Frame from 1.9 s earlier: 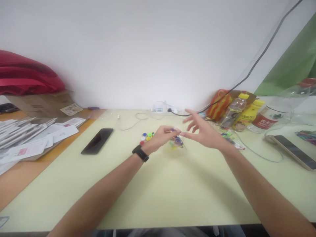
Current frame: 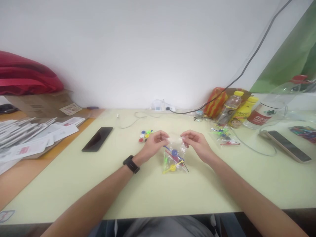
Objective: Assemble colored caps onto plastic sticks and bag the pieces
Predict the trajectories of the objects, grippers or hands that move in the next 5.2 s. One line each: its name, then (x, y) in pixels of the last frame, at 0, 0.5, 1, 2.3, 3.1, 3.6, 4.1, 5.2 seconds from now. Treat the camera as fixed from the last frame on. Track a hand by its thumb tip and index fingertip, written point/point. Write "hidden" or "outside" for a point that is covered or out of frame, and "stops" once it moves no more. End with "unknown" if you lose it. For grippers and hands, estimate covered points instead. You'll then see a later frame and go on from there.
left hand: (169, 143)/(168, 139) (167, 138)/(167, 136) (165, 132)/(170, 135) (170, 141)/(168, 141) (165, 138)/(167, 138) (167, 138)/(165, 139) (165, 137)/(166, 136) (169, 139)/(169, 140)
right hand: (181, 139)/(181, 138) (184, 139)/(181, 138) (186, 138)/(183, 139) (178, 141)/(177, 143) (182, 139)/(179, 139) (181, 139)/(179, 136) (183, 137)/(181, 136) (178, 141)/(177, 138)

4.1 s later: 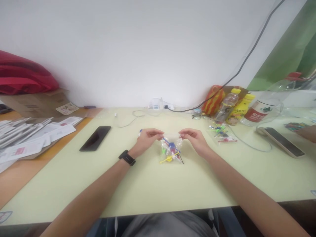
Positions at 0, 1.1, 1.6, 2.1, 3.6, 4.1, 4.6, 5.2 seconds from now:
clear plastic bag of colored pieces: (171, 150) (171, 151) (170, 153) (172, 150) (174, 149) (172, 153) (175, 157) (197, 152)
assembled blue cap and stick: (172, 145) (172, 147) (171, 147) (172, 144) (174, 142) (173, 147) (176, 151) (197, 148)
left hand: (163, 136)/(164, 134) (168, 137)/(167, 138) (169, 139)/(167, 139) (167, 137)/(168, 136) (167, 138)/(165, 138) (170, 142)/(171, 143) (173, 146)/(174, 146) (169, 139)/(167, 142)
right hand: (181, 135)/(179, 134) (176, 139)/(175, 136) (176, 140)/(175, 139) (180, 138)/(178, 135) (180, 138)/(179, 138) (175, 142)/(173, 143) (175, 144)/(174, 147) (200, 142)/(199, 146)

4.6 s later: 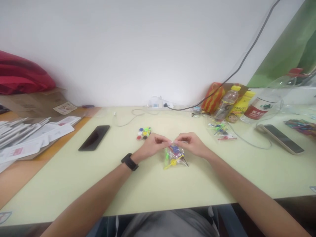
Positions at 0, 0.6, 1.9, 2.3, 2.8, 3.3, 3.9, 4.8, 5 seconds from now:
clear plastic bag of colored pieces: (175, 155) (197, 150) (243, 152) stops
assembled blue cap and stick: (176, 149) (196, 146) hidden hidden hidden hidden hidden hidden hidden
red cap: (139, 138) (139, 138) hidden hidden (154, 145) hidden hidden hidden hidden
green cap: (145, 134) (145, 134) (157, 134) (166, 139) (167, 142) stops
black cap: (145, 138) hidden hidden (161, 148) stops
blue plastic stick: hidden hidden (160, 144) (175, 153) (180, 145) (185, 138) (187, 140) stops
red plastic stick: hidden hidden (157, 147) (162, 146) (169, 145) (176, 144) stops
white plastic stick: hidden hidden hidden (167, 148) (168, 150) (172, 150) (171, 154) (176, 153) (176, 153)
yellow plastic stick: hidden hidden hidden (170, 151) (174, 146) (175, 140) (178, 134) stops
green plastic stick: (148, 130) (148, 130) hidden (171, 146) (177, 141) (183, 136) hidden hidden hidden
left hand: (173, 144)/(174, 145) (168, 137)/(167, 141) (161, 138)/(159, 131) (164, 143)/(169, 136) (165, 150)/(169, 142) (166, 158)/(171, 149) (168, 167)/(173, 156) (165, 156)/(176, 154) (165, 155)/(176, 154)
right hand: (175, 143)/(174, 145) (200, 140)/(199, 144) (200, 167)/(194, 152) (172, 155)/(170, 135) (180, 145)/(171, 144) (183, 138)/(177, 133) (182, 141)/(182, 143) stops

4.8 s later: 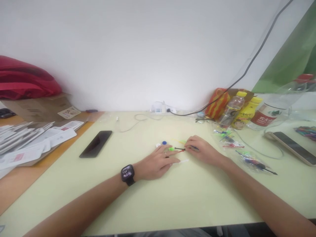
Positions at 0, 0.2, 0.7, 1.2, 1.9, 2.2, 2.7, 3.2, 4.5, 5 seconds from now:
red plastic stick: (180, 151) (181, 152) (186, 156) stops
left hand: (170, 164)/(181, 163) (170, 164)/(181, 163) (169, 158)/(178, 153) (163, 148)/(168, 144) (166, 153)/(170, 148) (163, 148)/(168, 146) (164, 151)/(168, 150) (165, 149)/(169, 147) (159, 153)/(164, 146) (162, 154)/(164, 149)
right hand: (188, 150)/(185, 151) (188, 150)/(186, 152) (193, 141)/(190, 141) (196, 144)/(195, 145) (197, 146)/(197, 148) (198, 148)/(198, 149) (198, 147)/(198, 149) (197, 147)/(197, 150) (198, 147)/(197, 150) (178, 159)/(173, 147)

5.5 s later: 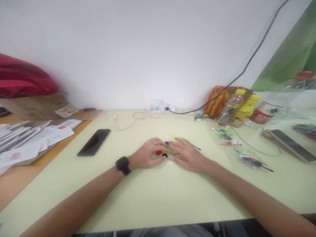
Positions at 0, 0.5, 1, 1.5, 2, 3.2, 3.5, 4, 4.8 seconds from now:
blue cap: (167, 143) (166, 143) (166, 145) (165, 146) (165, 146) (165, 146) hidden hidden (172, 151)
blue plastic stick: (196, 147) (196, 147) (196, 147) (196, 147) (196, 147) (188, 143) (187, 142) (189, 137) (171, 157)
left hand: (166, 158)/(171, 154) (157, 154)/(166, 147) (158, 154)/(166, 148) (158, 154)/(165, 147) (158, 153)/(164, 147) (163, 155)/(169, 144) (164, 155)/(170, 149) (159, 143)/(164, 140) (175, 155)/(175, 150)
right hand: (174, 160)/(167, 146) (173, 162)/(167, 144) (171, 162)/(165, 144) (174, 160)/(168, 147) (175, 165)/(170, 155) (188, 143)/(186, 143) (196, 146)/(195, 146) (195, 142)/(195, 143) (180, 154)/(175, 153)

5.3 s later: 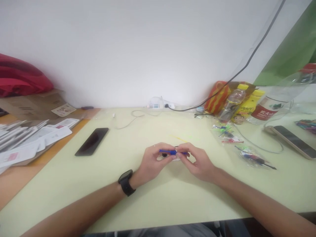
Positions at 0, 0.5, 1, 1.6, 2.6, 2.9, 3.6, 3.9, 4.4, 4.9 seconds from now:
blue cap: (173, 152) (173, 152) (172, 152) (172, 148) (174, 150) (175, 152) (174, 150) (166, 140) (153, 129) (151, 127)
blue plastic stick: (172, 152) (176, 152) (176, 151) (173, 152) (174, 153) (176, 153) (175, 153) (167, 141) (153, 129) (152, 128)
left hand: (175, 157)/(175, 151) (175, 158)/(177, 151) (173, 156)/(173, 153) (171, 152)/(172, 147) (172, 154)/(173, 149) (174, 158)/(175, 150) (174, 155)/(174, 150) (165, 141)/(166, 139) (151, 127)/(153, 130) (149, 127)/(152, 129)
right hand: (181, 155)/(177, 154) (180, 156)/(175, 152) (178, 152)/(178, 152) (182, 150)/(178, 135) (178, 154)/(180, 152) (179, 153)/(178, 151) (180, 152)/(184, 154) (184, 146)/(185, 147) (183, 143)/(184, 145) (182, 146)/(183, 148)

